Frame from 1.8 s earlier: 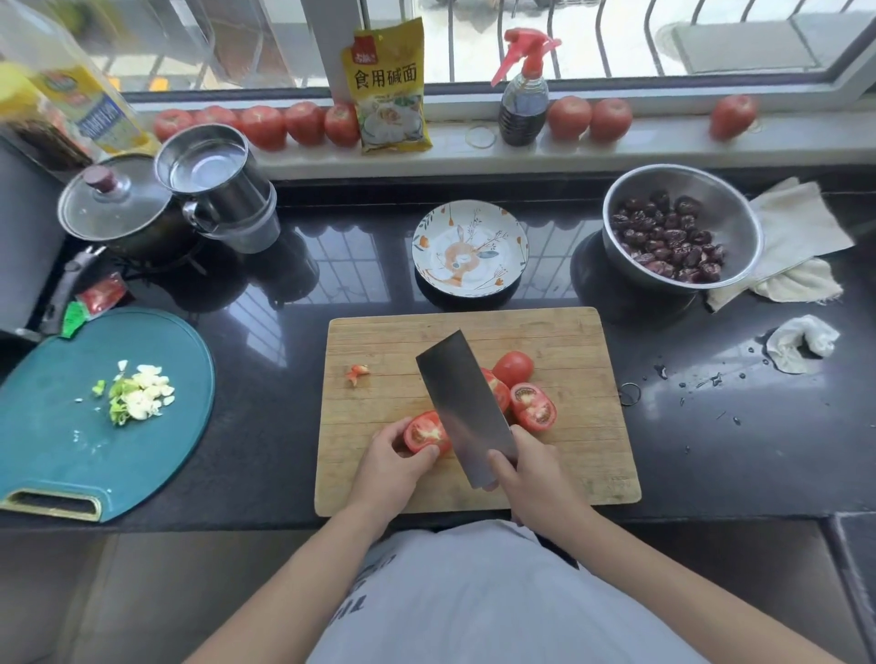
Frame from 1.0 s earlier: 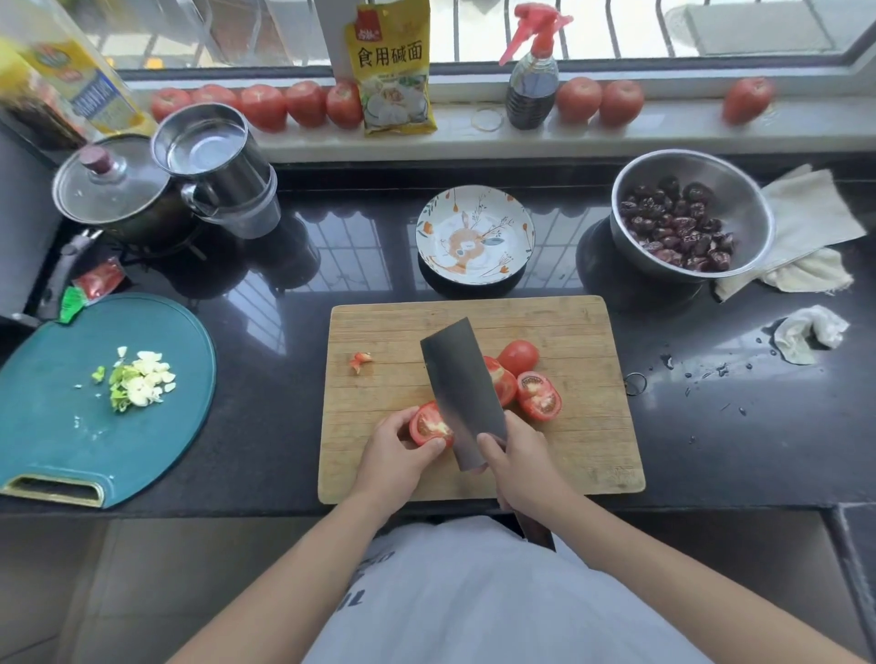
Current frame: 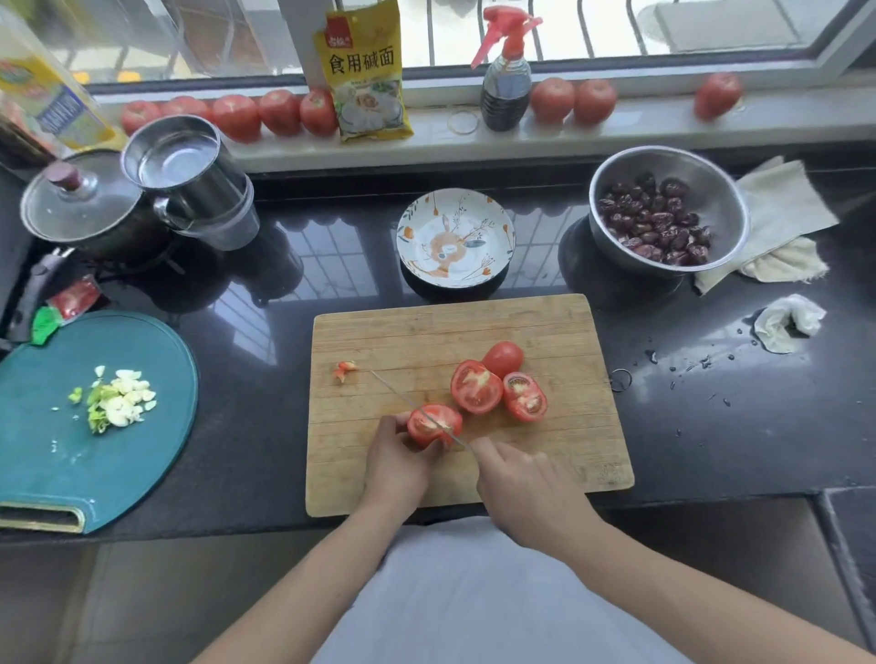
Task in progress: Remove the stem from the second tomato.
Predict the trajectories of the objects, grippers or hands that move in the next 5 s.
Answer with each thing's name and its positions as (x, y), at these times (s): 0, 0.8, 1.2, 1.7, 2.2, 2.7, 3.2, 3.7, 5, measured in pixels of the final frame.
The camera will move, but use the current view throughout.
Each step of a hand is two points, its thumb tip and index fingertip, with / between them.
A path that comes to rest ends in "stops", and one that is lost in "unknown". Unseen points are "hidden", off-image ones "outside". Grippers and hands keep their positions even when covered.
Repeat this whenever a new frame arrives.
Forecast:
steel cleaver: (427, 415) (429, 425) (429, 419) (491, 376) (494, 372) (502, 371) (500, 375) (502, 379) (488, 402)
large tomato half: (434, 424) (438, 421) (439, 422) (441, 424) (453, 427) (448, 434) (452, 435) (448, 435) (436, 432)
round tomato half: (476, 387) (476, 387) (476, 387) (476, 387) (476, 387) (476, 387) (476, 387) (476, 387) (360, 336)
left hand: (448, 437)/(422, 424) (453, 434)/(424, 421) (455, 431)/(423, 422) (453, 440)/(413, 389) (440, 415)/(433, 411) (432, 432)/(449, 425) (424, 445)/(445, 439) (423, 447)/(452, 435) (378, 358)/(337, 315)
right hand: (495, 466)/(486, 463) (522, 514)/(503, 489) (508, 490)/(492, 478) (524, 431)/(522, 433) (526, 424)/(526, 432) (529, 422)/(527, 429) (528, 427)/(523, 431) (529, 429)/(522, 433) (534, 449)/(542, 461)

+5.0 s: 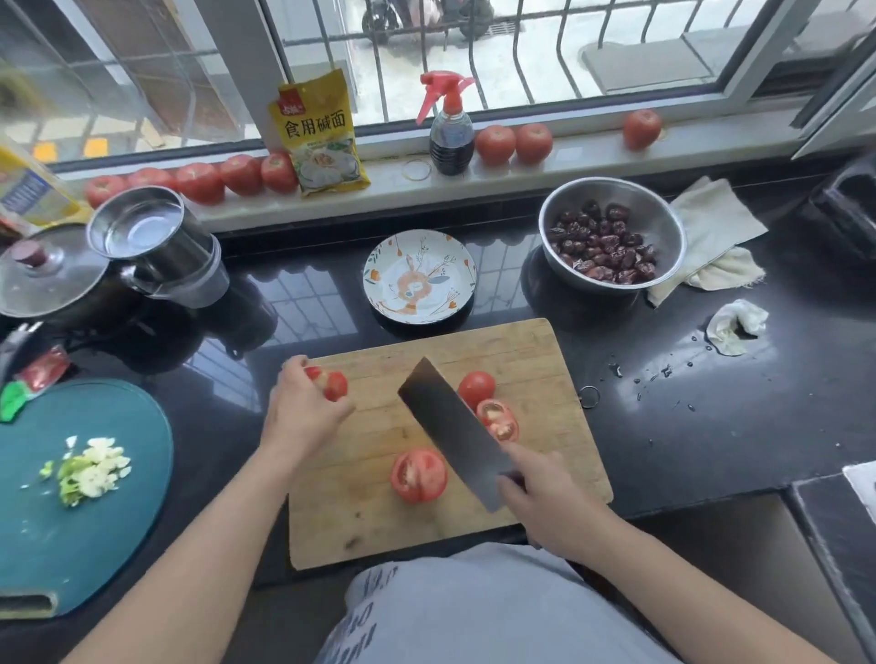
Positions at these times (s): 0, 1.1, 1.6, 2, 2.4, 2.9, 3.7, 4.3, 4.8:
steel cleaver: (458, 434) (452, 419) (432, 435) (433, 430) (424, 428) (438, 425) (414, 457) (392, 443) (441, 432)
large tomato half: (420, 475) (420, 475) (390, 460) (388, 455) (386, 456) (391, 454) (406, 447) stops
round tomato half: (327, 383) (458, 394) stops
left hand: (352, 400)/(308, 362) (412, 501)/(370, 432) (405, 477)/(387, 440) (407, 465)/(386, 438) (407, 468)/(386, 437) (414, 468)/(387, 442) (427, 455)/(400, 451) (424, 463)/(406, 457) (416, 468)/(395, 438)
right hand: (507, 475)/(515, 487) (490, 457)/(497, 465) (470, 478)/(476, 496) (470, 467)/(476, 484) (459, 459)/(467, 476) (472, 462)/(482, 481) (506, 533)/(488, 518) (483, 520)/(463, 505) (485, 479)/(488, 497)

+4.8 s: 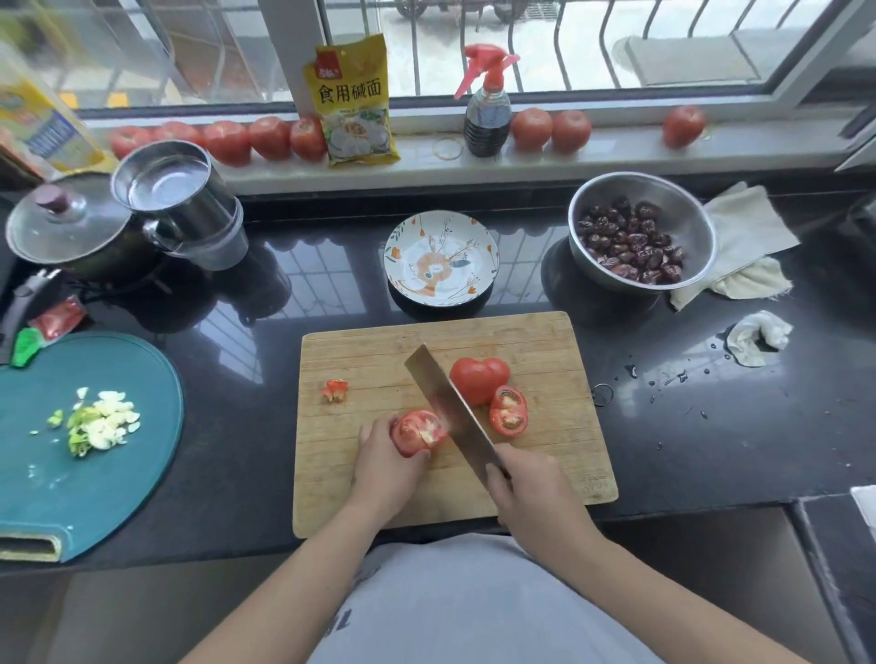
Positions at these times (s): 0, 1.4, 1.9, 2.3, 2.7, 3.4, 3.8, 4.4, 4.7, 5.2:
steel cleaver: (456, 415) (450, 413) (447, 416) (439, 411) (446, 411) (447, 412) (467, 391) (527, 382) (595, 376) (576, 369)
large tomato half: (419, 431) (417, 436) (412, 438) (411, 439) (426, 437) (418, 443) (418, 443) (418, 443) (439, 444) (373, 414)
tomato stem scrap: hidden hidden hidden hidden hidden (387, 409) (340, 386) (334, 383) stops
left hand: (425, 449)/(406, 418) (427, 450)/(416, 416) (432, 450)/(407, 415) (433, 450)/(408, 413) (435, 443)/(420, 416) (397, 410)/(401, 406) (334, 397)/(336, 383) (319, 400)/(331, 386) (441, 473)/(442, 408) (379, 433)/(371, 385)
right hand: (496, 465)/(498, 483) (491, 458)/(497, 477) (479, 457)/(477, 472) (471, 453)/(465, 463) (478, 450)/(471, 460) (482, 450)/(478, 461) (495, 435)/(493, 443) (549, 431)/(537, 435) (612, 423)/(600, 428) (598, 418)/(587, 422)

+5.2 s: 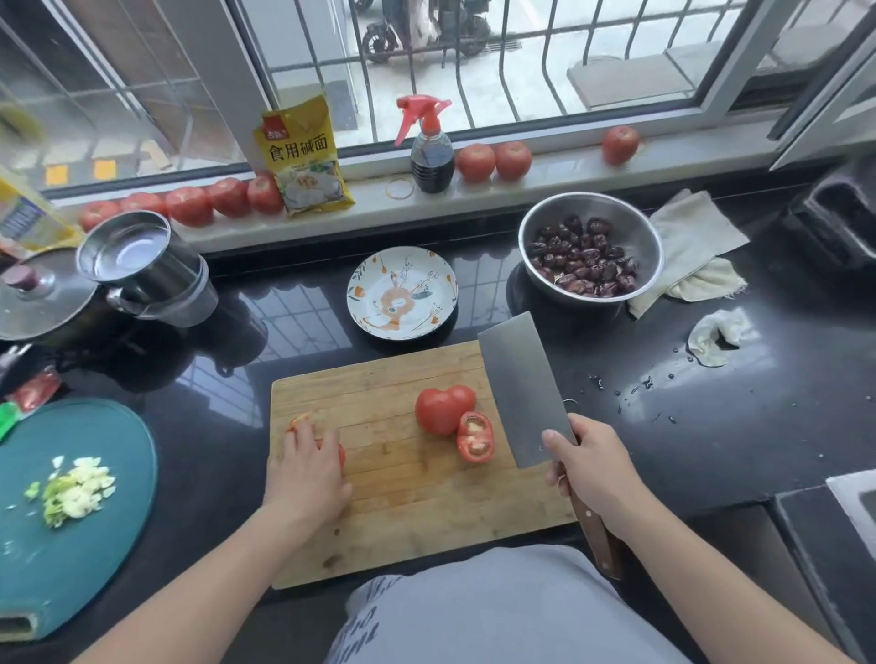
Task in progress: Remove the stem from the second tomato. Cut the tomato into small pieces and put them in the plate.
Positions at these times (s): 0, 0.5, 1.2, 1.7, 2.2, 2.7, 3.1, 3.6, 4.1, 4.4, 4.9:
steel cleaver: (527, 390) (532, 392) (539, 402) (528, 398) (536, 408) (539, 416) (505, 431) (486, 434) (477, 452) (488, 462) (460, 444)
round tomato half: (438, 411) (400, 401) (320, 400) stops
small tomato half: (463, 398) (463, 398) (459, 392) (385, 392) (366, 397) stops
oval tomato piece: (475, 437) (475, 437) (475, 437) (475, 437) (475, 437) (468, 458) (459, 462) (465, 454) stops
left hand: (347, 473)/(337, 425) (411, 415)/(397, 379) (449, 426)/(484, 386) (397, 405)/(386, 367) (459, 464)/(457, 385) (473, 435)/(457, 446) (456, 494)/(445, 443) (477, 471)/(454, 453) (474, 468)/(454, 455) (472, 465)/(452, 457) (479, 474)/(452, 457)
right hand: (552, 437)/(542, 442) (555, 439)/(547, 447) (562, 447)/(551, 452) (555, 442)/(544, 448) (563, 455)/(557, 466) (571, 458)/(575, 473) (540, 459)/(555, 479) (537, 485)/(545, 486) (543, 498)/(532, 495) (559, 507)/(544, 505) (522, 498)/(506, 486)

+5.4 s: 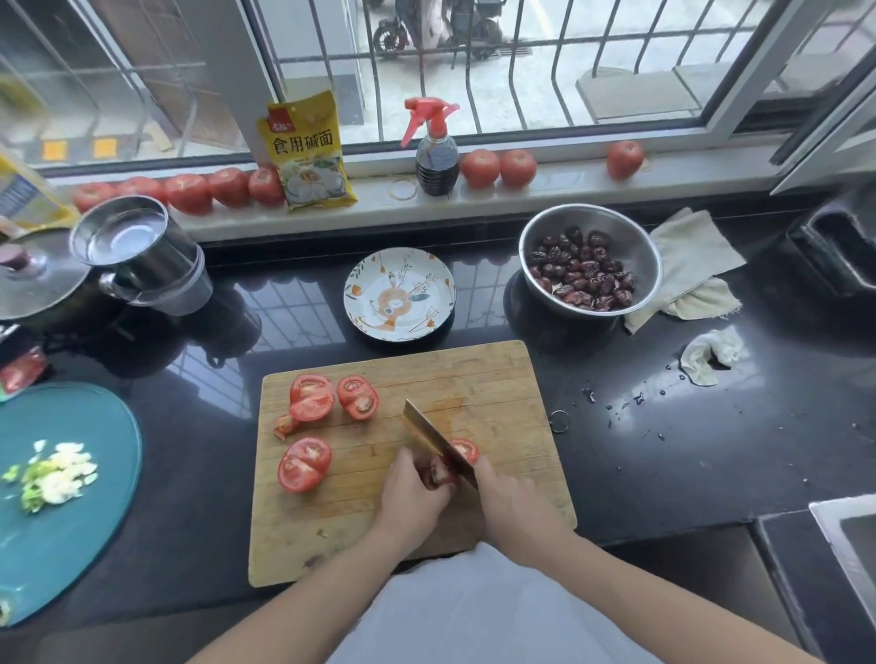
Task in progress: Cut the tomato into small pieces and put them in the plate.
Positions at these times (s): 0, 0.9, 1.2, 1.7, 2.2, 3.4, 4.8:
steel cleaver: (441, 442) (506, 426) (491, 430) (497, 431) (481, 440) (470, 431) (461, 399)
oval tomato piece: (457, 459) (464, 453) (466, 455) (471, 447) stops
tomato quarter: hidden (370, 448) (377, 471) stops
left hand: (452, 484)/(429, 469) (403, 472)/(394, 430) (477, 476)/(450, 446) (476, 467)/(456, 424) (482, 463)/(463, 442) (482, 460)/(460, 445) (478, 459)/(463, 452)
right hand: (496, 509)/(480, 472) (532, 472)/(539, 474) (534, 473)/(524, 466) (534, 483)/(533, 489) (545, 501)/(521, 491) (527, 495)/(513, 485) (500, 457)/(491, 449)

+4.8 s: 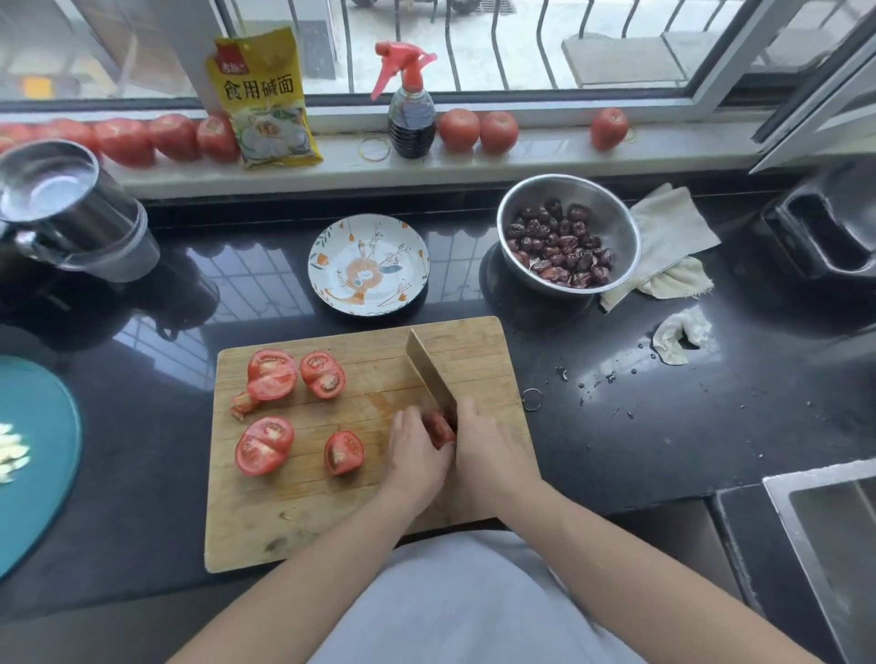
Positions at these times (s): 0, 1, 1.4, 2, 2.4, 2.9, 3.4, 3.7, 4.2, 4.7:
steel cleaver: (433, 378) (436, 406) (462, 432) (439, 408) (443, 423) (457, 400) (444, 415) (440, 409) (457, 437) (451, 434)
right hand: (472, 437)/(463, 430) (495, 484)/(474, 465) (520, 501)/(501, 493) (488, 471)/(471, 460) (495, 483)/(478, 469) (489, 453)/(489, 455) (489, 474)/(473, 471) (484, 472)/(468, 455) (511, 502)/(491, 494) (501, 499)/(479, 484)

